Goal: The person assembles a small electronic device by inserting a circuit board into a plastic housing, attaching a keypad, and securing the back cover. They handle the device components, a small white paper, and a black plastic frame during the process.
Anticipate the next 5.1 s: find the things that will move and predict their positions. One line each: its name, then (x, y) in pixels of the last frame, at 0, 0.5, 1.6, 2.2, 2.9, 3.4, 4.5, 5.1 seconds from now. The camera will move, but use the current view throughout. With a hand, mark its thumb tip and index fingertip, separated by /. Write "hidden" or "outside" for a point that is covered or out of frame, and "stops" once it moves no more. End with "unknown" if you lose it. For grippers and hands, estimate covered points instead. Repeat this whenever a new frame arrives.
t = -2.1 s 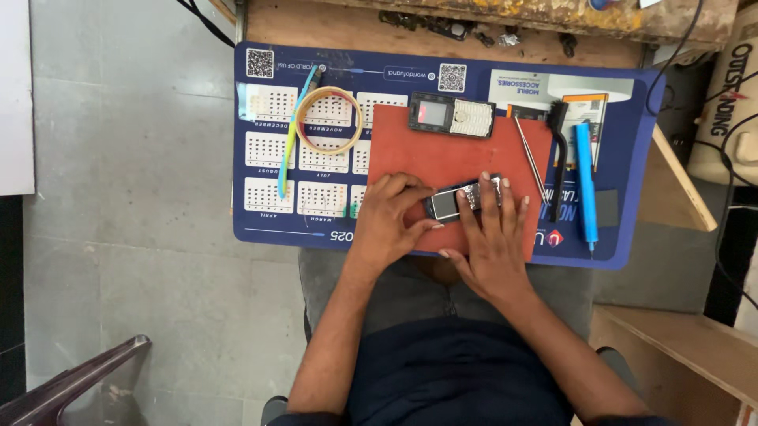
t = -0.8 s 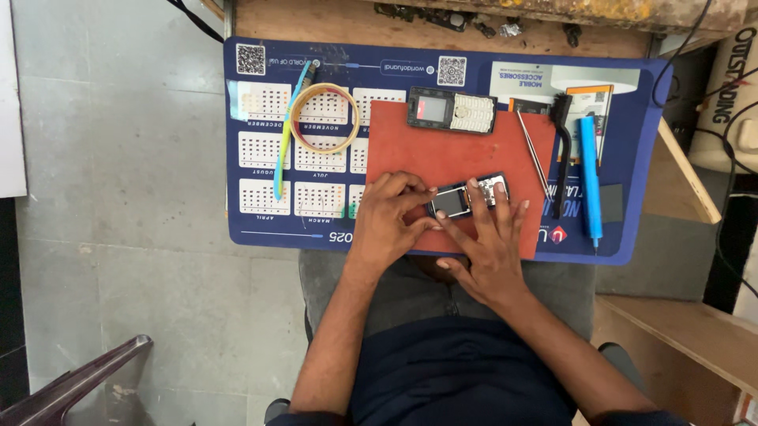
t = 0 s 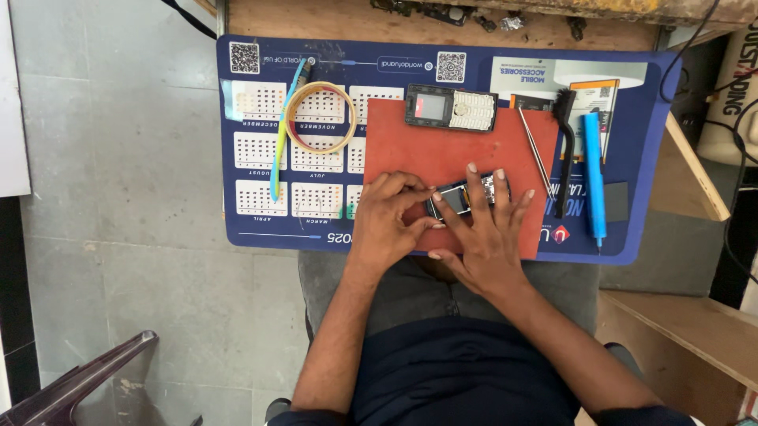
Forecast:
black phone front frame: (450, 109) (450, 109) (450, 109) (450, 109) (456, 111) (456, 111) (480, 140) (479, 149)
rubber keypad, black with white underside: (471, 111) (471, 111) (471, 111) (471, 111) (469, 113) (467, 114) (492, 173) (483, 176)
left hand: (439, 227)/(433, 192) (439, 224)/(435, 191) (439, 225)/(435, 193) (438, 229)/(436, 187) (447, 145)/(444, 71) (446, 137)/(454, 71) (478, 168)/(470, 136) (472, 171)/(474, 156)
right hand: (425, 250)/(433, 195) (434, 258)/(434, 209) (448, 244)/(453, 197) (475, 121)/(474, 101) (474, 108)/(473, 104) (472, 114)/(475, 111) (509, 165)/(513, 153) (491, 169)/(496, 153)

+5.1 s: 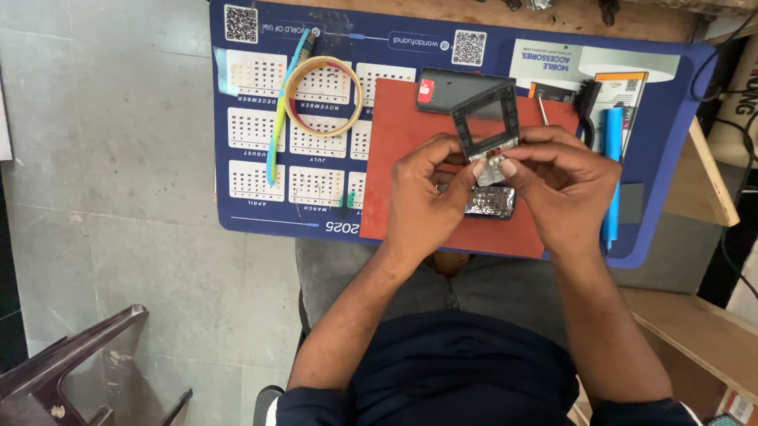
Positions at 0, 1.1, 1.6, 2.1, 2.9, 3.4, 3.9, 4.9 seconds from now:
black phone front frame: (493, 141) (491, 140) (484, 145) (485, 144) (486, 140) (488, 141) (490, 141) (513, 146)
left hand: (483, 163)/(486, 147) (487, 166)/(490, 151) (477, 161)/(478, 148) (474, 156)/(472, 153) (486, 165)/(486, 153) (484, 163)/(488, 152) (486, 171)/(487, 155) (485, 190)/(494, 185)
right hand: (501, 162)/(509, 146) (504, 155)/(538, 133) (494, 163)/(502, 135) (492, 166)/(499, 137) (500, 163)/(504, 136) (502, 164)/(506, 133) (500, 173)/(513, 130) (539, 190)/(490, 171)

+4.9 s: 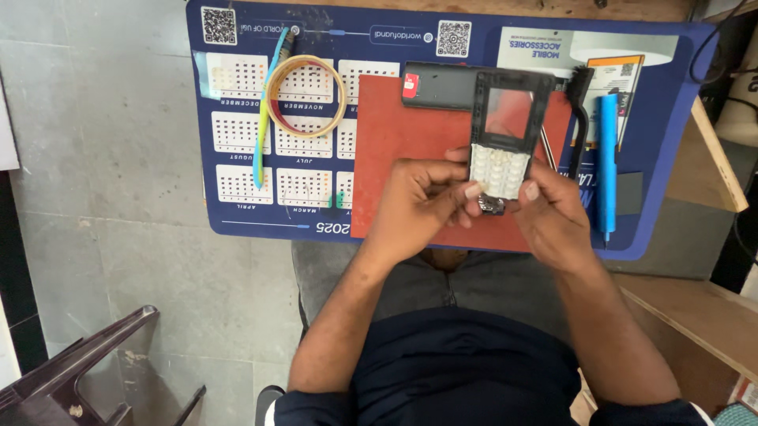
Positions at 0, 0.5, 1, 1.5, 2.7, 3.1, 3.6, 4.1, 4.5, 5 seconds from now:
phone body with screen and circuit board: (486, 205) (486, 205) (486, 205) (486, 205) (486, 205) (486, 205) (486, 205) (486, 205) (458, 202) (457, 200)
black phone front frame: (505, 138) (478, 141) (473, 144) (475, 154) (472, 170) (472, 164) (477, 163) (504, 189) (471, 198) (466, 196)
rubber keypad, black with white underside: (497, 172) (500, 162) (497, 167) (496, 181) (491, 194) (490, 190) (500, 185) (530, 195) (494, 200) (489, 200)
small white center button: hidden (490, 152) (485, 158) (486, 171) (484, 185) (482, 180) (488, 175) (514, 192) (482, 198) (476, 197)
left hand: (478, 184)/(487, 179) (445, 167)/(462, 158) (463, 170)/(467, 161) (460, 175)/(462, 160) (450, 179)/(442, 163) (443, 153)/(434, 136) (398, 135)/(403, 122) (367, 165)/(321, 113) (438, 228)/(440, 167) (431, 221)/(435, 172)
right hand: (531, 184)/(481, 165) (478, 186)/(523, 120) (479, 193)/(516, 135) (528, 174)/(513, 156) (514, 177)/(506, 169) (513, 176)/(507, 165) (525, 171)/(521, 158) (545, 176)/(537, 163) (504, 184)/(495, 171) (496, 197)/(489, 173)

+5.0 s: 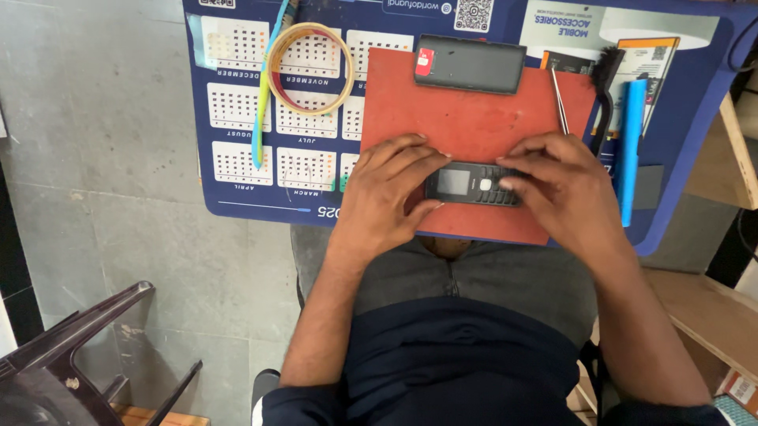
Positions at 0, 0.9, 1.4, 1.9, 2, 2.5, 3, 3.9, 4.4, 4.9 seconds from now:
phone body with screen and circuit board: (473, 189) (480, 181) (482, 177) (480, 175) (479, 176) (473, 179) (463, 189) (458, 196) (477, 211) (486, 200)
black phone front frame: (475, 183) (480, 168) (480, 170) (478, 169) (477, 171) (471, 174) (463, 182) (460, 189) (476, 198) (485, 195)
rubber keypad, black with white underside: (499, 188) (495, 171) hidden hidden hidden hidden hidden hidden hidden hidden
small white center button: (486, 185) (490, 170) (485, 169) (481, 168) (479, 169) hidden hidden hidden hidden hidden
left hand: (438, 207)/(444, 157) (458, 186)/(465, 162) (454, 181)/(455, 160) (452, 187)/(431, 192) (451, 189)/(431, 184) (436, 185)/(441, 167) (449, 194)/(449, 184) (449, 202)/(443, 176) (471, 210)/(468, 196) (457, 204)/(471, 182)
right hand: (505, 186)/(500, 159) (507, 195)/(504, 162) (503, 185)/(506, 161) (517, 170)/(519, 156) (508, 177)/(519, 159) (507, 185)/(516, 167) (479, 190)/(474, 180) (473, 195)/(484, 191) (487, 203)/(493, 191) (500, 210)/(518, 189)

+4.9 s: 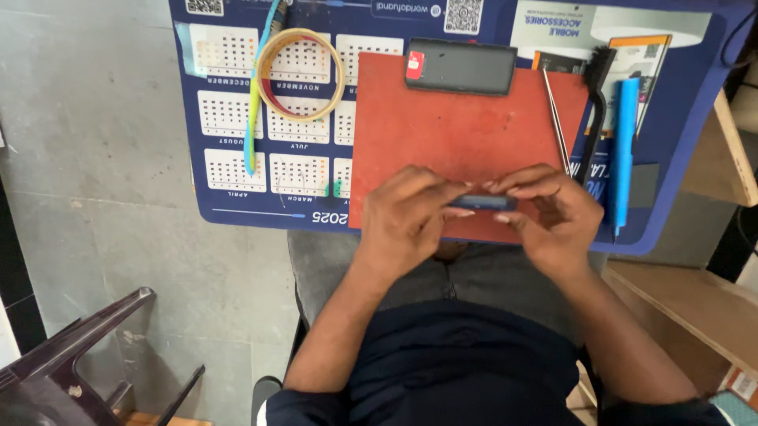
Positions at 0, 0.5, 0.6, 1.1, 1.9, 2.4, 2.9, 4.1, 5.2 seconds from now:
phone body with screen and circuit board: (480, 202) (476, 200) (477, 203) (490, 192) (469, 190) stops
black phone front frame: (480, 196) (476, 194) (477, 197) (490, 186) (467, 183) (469, 181) (467, 181) (469, 175) (479, 175)
left hand: (452, 206)/(465, 184) (449, 206)/(452, 180) (447, 210)/(449, 183) (446, 205)/(447, 176) (458, 203)/(445, 163) (459, 199)/(453, 183) (448, 202)/(440, 178) (448, 173)/(455, 138) (440, 163)/(461, 128)
right hand: (495, 211)/(513, 190) (504, 201)/(509, 185) (509, 200)/(511, 186) (525, 195)/(553, 166) (480, 201)/(478, 175) (499, 187)/(487, 176) (483, 199)/(488, 177) (471, 203)/(467, 165) (487, 180)/(471, 153)

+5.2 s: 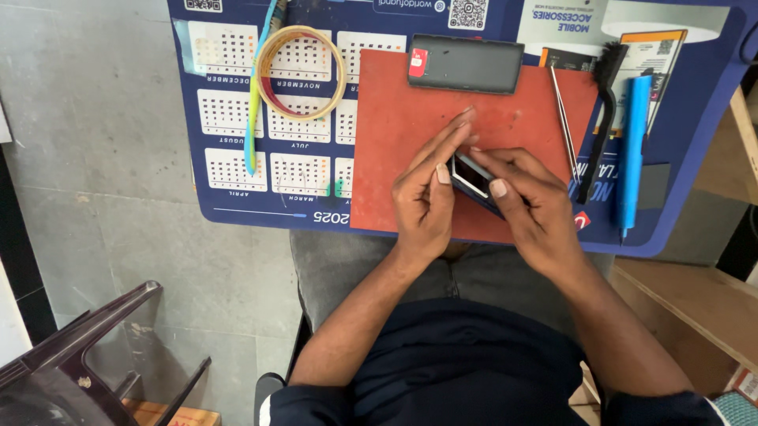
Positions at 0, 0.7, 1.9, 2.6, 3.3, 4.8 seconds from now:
phone body with screen and circuit board: (477, 187) (467, 177) (455, 187) (456, 189) (459, 187) (461, 184)
black phone front frame: (483, 174) (512, 150) (540, 143) (540, 133) stops
rubber keypad, black with white underside: hidden (484, 195) (477, 198) (478, 198) (469, 202) (477, 194)
small white center button: hidden hidden (514, 184) (506, 192) (472, 196) (472, 191)
left hand: (443, 162)/(465, 126) (448, 165)/(442, 111) (424, 205)/(439, 138) (433, 213)/(437, 151) (468, 222)/(476, 176) (469, 219)/(478, 175)
right hand: (492, 179)/(475, 152) (519, 171)/(513, 131) (547, 154)/(556, 135) (515, 193)/(513, 181) (484, 196)/(484, 189) (477, 203)/(478, 199)

